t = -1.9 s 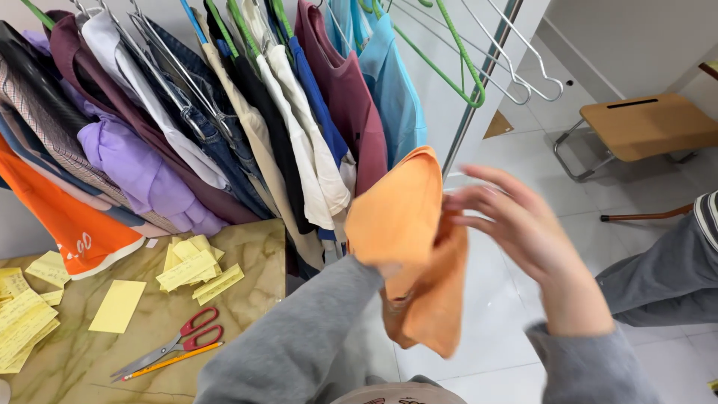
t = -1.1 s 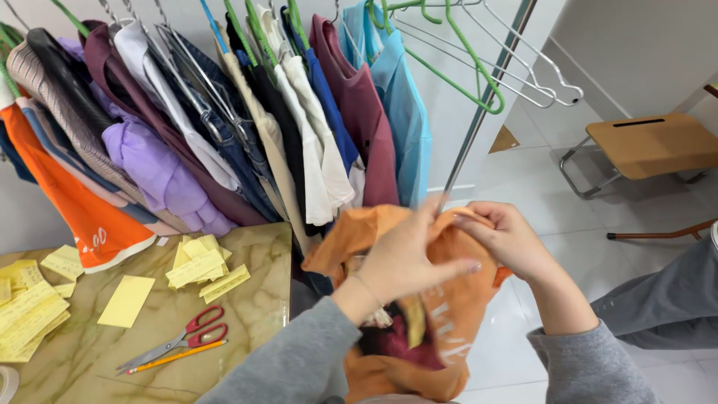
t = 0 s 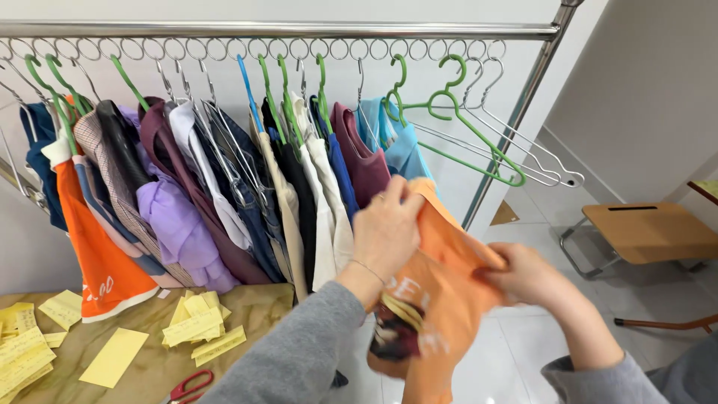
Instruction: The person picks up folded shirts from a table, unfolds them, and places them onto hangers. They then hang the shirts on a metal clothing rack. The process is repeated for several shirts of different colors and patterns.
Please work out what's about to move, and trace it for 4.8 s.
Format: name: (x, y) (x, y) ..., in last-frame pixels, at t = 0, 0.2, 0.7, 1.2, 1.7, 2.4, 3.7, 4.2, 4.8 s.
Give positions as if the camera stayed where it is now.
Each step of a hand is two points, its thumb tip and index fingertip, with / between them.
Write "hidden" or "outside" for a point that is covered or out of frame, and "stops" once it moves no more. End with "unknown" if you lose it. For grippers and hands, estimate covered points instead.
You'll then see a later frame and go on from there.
orange printed T-shirt: (435, 292) (431, 268) (388, 245) (414, 201) (443, 276) outside outside (567, 348) (483, 267)
green plastic hanger: (462, 135) (462, 135) (450, 118) (456, 111) (567, 216) (595, 395) (541, 383) (617, 291) (489, 190)
left hand: (406, 219)/(409, 210) (384, 201)/(389, 200) (365, 174)/(373, 173) (380, 181)/(387, 178) (380, 257)/(384, 250) (481, 395)/(488, 364) outside (457, 334)/(438, 316) (438, 194)/(421, 196)
right hand: (484, 279)/(483, 270) (503, 249)/(494, 242) (480, 161)/(493, 157) (474, 181)/(470, 188) (579, 269)/(566, 275) (531, 386)/(520, 400) (495, 336)/(498, 318) (648, 323)/(632, 320) (472, 261)/(476, 261)

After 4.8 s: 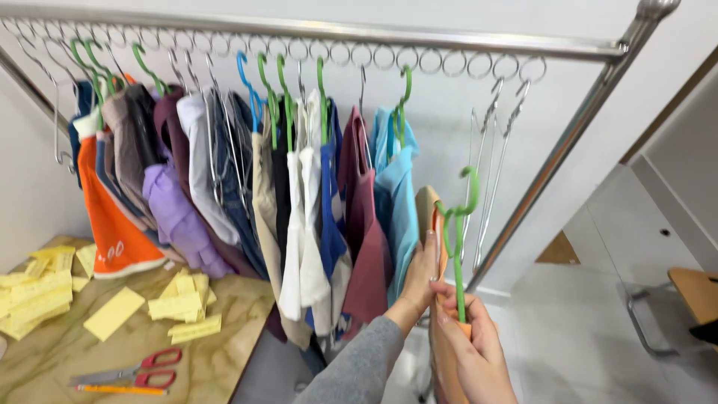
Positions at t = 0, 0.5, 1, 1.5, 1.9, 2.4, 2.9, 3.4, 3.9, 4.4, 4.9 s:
orange printed T-shirt: (445, 325) (426, 264) (446, 296) stops
green plastic hanger: (458, 241) (440, 134) (448, 134) stops
left hand: (430, 225)/(423, 220) (424, 191)/(441, 185) (406, 261)/(409, 247) outside unknown
right hand: (443, 313)/(447, 315) (429, 175)/(429, 172) (401, 254)/(396, 231) outside outside outside outside outside outside outside outside

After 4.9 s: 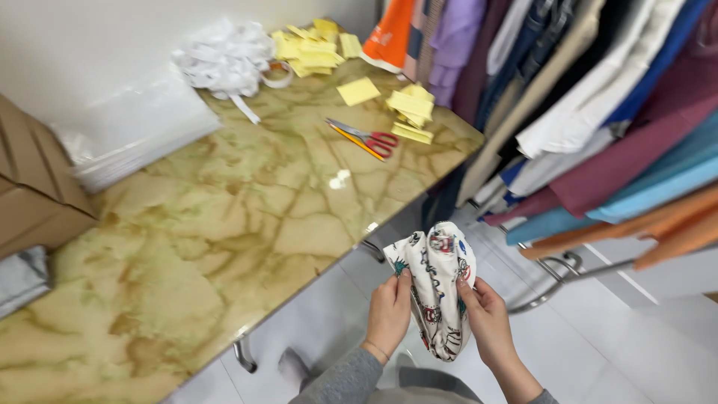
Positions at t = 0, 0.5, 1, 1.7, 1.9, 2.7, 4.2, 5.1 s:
white patterned shirt: (438, 286) (496, 291) (531, 289) (632, 282) (585, 301) (566, 269) (602, 229) (693, 197)
left hand: (409, 273)/(403, 302) (413, 269)/(424, 288) (430, 294)/(419, 318) (446, 274)/(438, 265) (443, 246)/(442, 247) (519, 270)/(517, 269) (502, 219)/(493, 225) (687, 148)/(696, 153)
right hand: (460, 281)/(450, 275) (598, 309)/(596, 312) (624, 267)/(620, 257) outside outside (585, 251)/(571, 221) (621, 244)/(626, 223) outside

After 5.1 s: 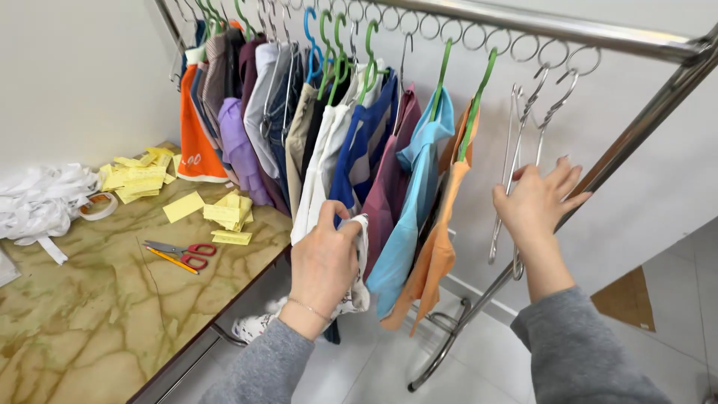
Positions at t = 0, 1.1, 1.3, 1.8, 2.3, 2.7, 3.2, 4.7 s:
white patterned shirt: (350, 281) (269, 377) outside outside outside outside outside (475, 229)
silver wire hanger: (510, 163) (353, 341) (315, 361) outside outside outside (275, 381) (509, 155)
left hand: (345, 237)/(353, 239) (211, 321)/(207, 297) (129, 357)/(124, 333) outside outside outside outside (475, 202)/(461, 194)
right hand: (496, 186)/(519, 179) (427, 394)/(409, 380) (398, 403)/(376, 392) outside outside outside (361, 367)/(360, 366) (482, 221)/(494, 205)

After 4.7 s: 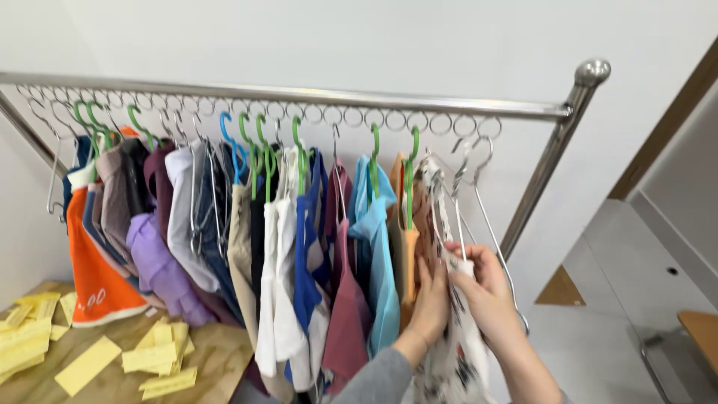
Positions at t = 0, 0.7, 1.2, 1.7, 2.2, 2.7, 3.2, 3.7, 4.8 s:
white patterned shirt: (454, 292) (432, 232) (434, 240) (458, 303) stops
silver wire hanger: (455, 213) (448, 200) (449, 202) hidden hidden hidden hidden hidden hidden
left hand: (438, 260)/(418, 251) (439, 258)/(439, 244) (441, 285)/(449, 274) outside unknown
right hand: (453, 278)/(458, 259) (444, 242)/(446, 226) (443, 256)/(456, 232) outside outside outside outside outside outside

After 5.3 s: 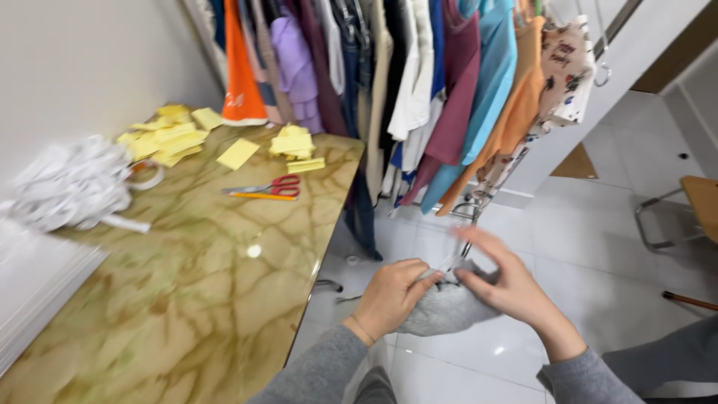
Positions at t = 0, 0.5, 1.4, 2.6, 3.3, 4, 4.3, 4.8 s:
silver wire hanger: (600, 45) (600, 45) (600, 45) (600, 45) (600, 45) (600, 45) (600, 45) (619, 16)
grey shirt: (449, 305) (435, 187) (486, 182) (484, 226) (574, 305) (582, 238) (571, 180) (565, 109)
left hand: (437, 273)/(411, 290) (408, 198)/(414, 188) (378, 160)/(386, 144) (433, 168)/(454, 164) (551, 260)/(547, 268) (484, 181)/(507, 174) (534, 140)/(539, 137) (543, 102)/(555, 97)
right hand: (460, 271)/(456, 235) (458, 176)/(448, 178) (556, 149)/(554, 162) (495, 305)/(485, 292) (561, 261)/(528, 270) (608, 223)/(619, 239) (643, 111)/(651, 102) (628, 51)/(615, 41)

